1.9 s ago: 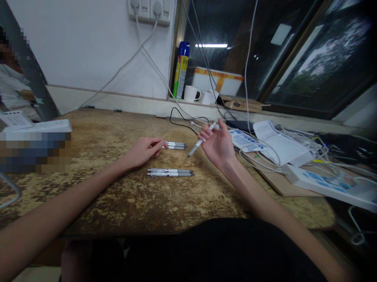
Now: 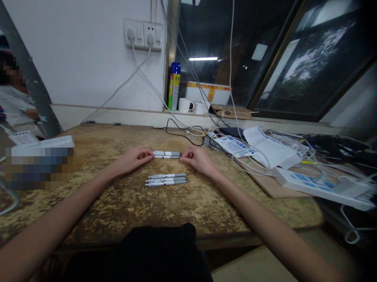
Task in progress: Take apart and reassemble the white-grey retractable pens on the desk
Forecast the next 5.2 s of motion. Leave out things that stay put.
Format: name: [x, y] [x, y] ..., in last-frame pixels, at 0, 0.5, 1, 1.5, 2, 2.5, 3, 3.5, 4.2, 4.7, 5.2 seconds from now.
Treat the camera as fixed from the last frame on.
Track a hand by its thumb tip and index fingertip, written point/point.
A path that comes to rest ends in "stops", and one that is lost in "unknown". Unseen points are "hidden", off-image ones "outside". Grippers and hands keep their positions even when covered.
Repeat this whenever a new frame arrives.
white-grey retractable pen: [167, 157] [167, 156] [164, 157] [166, 159] [171, 154] [171, 157] [176, 155] [175, 150] [172, 155] [170, 157] [172, 154]
left hand: [154, 157]/[155, 160] [158, 161]/[160, 160] [159, 162]/[162, 160] [158, 160]/[161, 159] [167, 158]/[169, 157] [167, 159]/[170, 159] [174, 161]/[174, 159] [171, 156]/[171, 158] [170, 158]/[168, 162] [169, 158]/[165, 167] [167, 157]/[159, 168]
right hand: [181, 160]/[182, 161] [179, 157]/[179, 158] [176, 161]/[176, 159] [174, 161]/[175, 160] [176, 157]/[174, 157] [176, 157]/[176, 163] [178, 157]/[177, 164] [175, 155]/[175, 158] [173, 157]/[172, 162] [172, 160]/[171, 158] [177, 157]/[175, 156]

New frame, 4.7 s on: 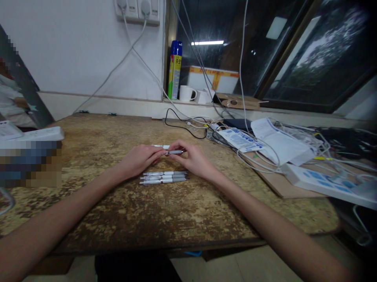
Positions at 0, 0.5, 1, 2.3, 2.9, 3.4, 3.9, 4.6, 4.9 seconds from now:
white-grey retractable pen: [166, 153] [167, 151] [161, 149] [151, 143] [152, 146] [154, 146] [154, 146] [156, 146] [157, 146]
left hand: [166, 153]/[161, 162] [164, 152]/[155, 164] [163, 151]/[165, 150] [155, 145]/[157, 144] [156, 147]/[156, 146] [158, 148]/[159, 149] stops
right hand: [169, 156]/[168, 153] [176, 152]/[173, 151] [186, 143]/[181, 143] [184, 141]/[183, 147] [183, 143]/[184, 142] [190, 136]/[188, 147] [190, 136]/[189, 147] [187, 138]/[186, 148] [182, 144]/[181, 145]

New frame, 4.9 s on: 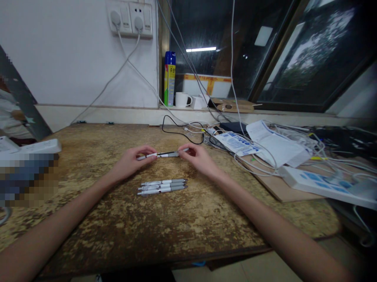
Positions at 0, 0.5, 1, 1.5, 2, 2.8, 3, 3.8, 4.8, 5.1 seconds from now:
white-grey retractable pen: [154, 155] [158, 157] [159, 158] [160, 159] [160, 160] [158, 156] [158, 156] [160, 160] stops
left hand: [158, 157]/[157, 157] [160, 160]/[161, 159] [160, 161]/[164, 158] [161, 161]/[165, 159] [161, 163]/[166, 160] [158, 158]/[161, 156] [157, 157]/[161, 156] [164, 163]/[166, 161] stops
right hand: [179, 152]/[178, 153] [174, 156]/[173, 160] [173, 156]/[174, 162] [172, 158]/[172, 163] [172, 157]/[172, 164] [181, 150]/[176, 150] [181, 149]/[176, 149] [169, 159]/[166, 158] [170, 158]/[173, 166] [170, 159]/[176, 170]

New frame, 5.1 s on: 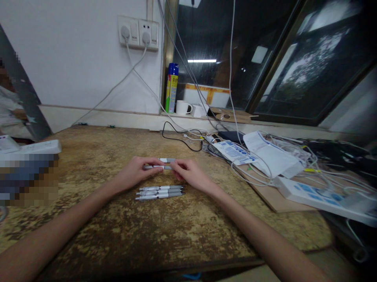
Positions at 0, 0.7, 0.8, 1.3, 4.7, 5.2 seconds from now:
white-grey retractable pen: [162, 167] [161, 167] [163, 167] [147, 161] [194, 160] [194, 159]
left hand: [163, 169]/[166, 167] [163, 169]/[165, 169] [163, 168]/[165, 168] [155, 152]/[153, 162] unknown
right hand: [170, 165]/[175, 176] [170, 165]/[171, 176] [170, 163]/[174, 175] [168, 162]/[166, 171] [207, 132]/[198, 142] [211, 132]/[201, 142]

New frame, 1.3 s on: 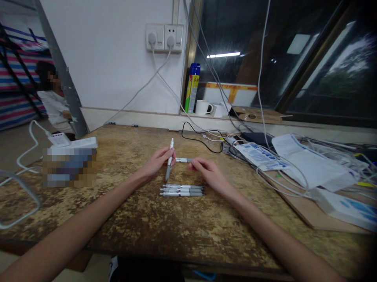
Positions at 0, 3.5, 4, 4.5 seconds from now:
white-grey retractable pen: [170, 159] [217, 160] stops
right hand: [190, 161]/[188, 170] [234, 134]/[222, 143] [239, 134]/[226, 143] [238, 135]/[223, 140]

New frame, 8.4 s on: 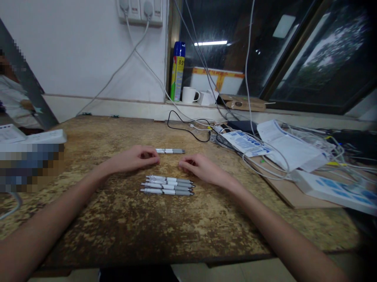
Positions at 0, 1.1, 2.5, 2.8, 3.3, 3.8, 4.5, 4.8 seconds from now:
white-grey retractable pen: [167, 152] [169, 157] stops
left hand: [159, 161]/[159, 164] [157, 155]/[159, 155] [166, 156]/[166, 162] [166, 157]/[162, 166] [166, 158]/[162, 167] [167, 159]/[162, 169] [169, 156]/[161, 169] [169, 156]/[161, 169]
right hand: [180, 165]/[181, 172] [182, 158]/[184, 156] [176, 159]/[176, 160] [177, 160]/[178, 159] [175, 161]/[175, 157] [174, 161]/[172, 161] [174, 159]/[174, 156] [174, 159]/[174, 157]

